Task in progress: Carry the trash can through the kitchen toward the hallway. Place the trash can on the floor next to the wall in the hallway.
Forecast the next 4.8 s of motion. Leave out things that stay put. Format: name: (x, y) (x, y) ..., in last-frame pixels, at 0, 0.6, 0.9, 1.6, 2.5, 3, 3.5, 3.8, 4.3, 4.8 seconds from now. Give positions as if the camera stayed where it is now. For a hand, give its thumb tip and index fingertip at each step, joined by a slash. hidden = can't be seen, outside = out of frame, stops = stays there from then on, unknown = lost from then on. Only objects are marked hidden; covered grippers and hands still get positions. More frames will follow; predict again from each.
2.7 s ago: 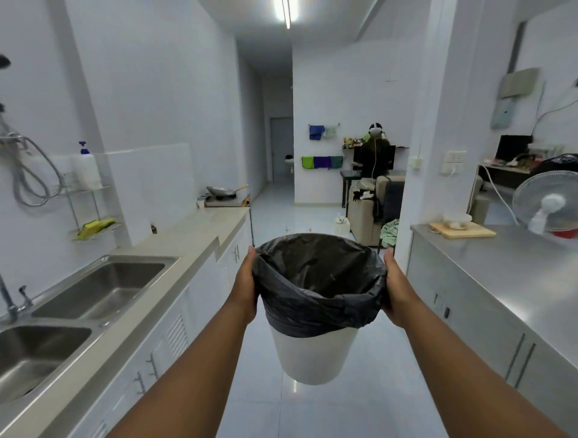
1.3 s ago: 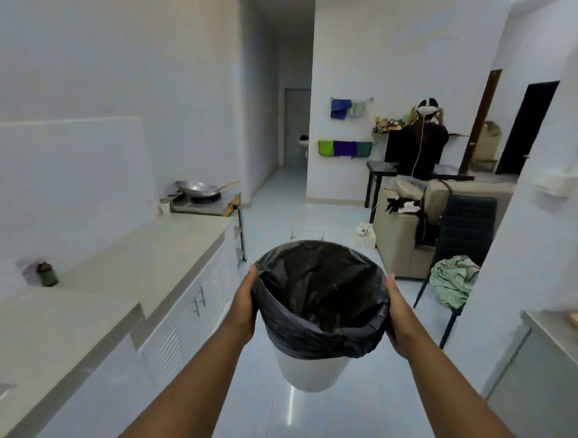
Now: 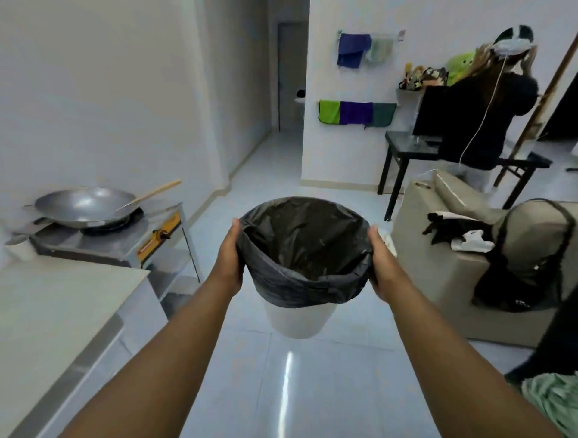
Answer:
white trash can with black liner: (304, 263) (294, 173) (289, 153) (260, 135) (214, 161) (221, 210) (223, 228) (225, 234) (211, 228) (189, 225)
left hand: (239, 217)/(265, 220) (257, 149)/(270, 154) (259, 134)/(269, 138) (235, 126)/(241, 130) (198, 163)/(200, 167) (206, 213)/(208, 216) (210, 236)/(213, 235) (226, 248)/(234, 252) (209, 237)/(214, 235) (187, 233)/(191, 237)
right hand: (370, 224)/(352, 230) (329, 151)/(320, 160) (318, 136)/(309, 143) (275, 121)/(269, 125) (218, 150)/(214, 156) (221, 201)/(220, 207) (221, 216)/(222, 225) (228, 214)/(231, 225) (223, 217)/(221, 227) (200, 215)/(199, 225)

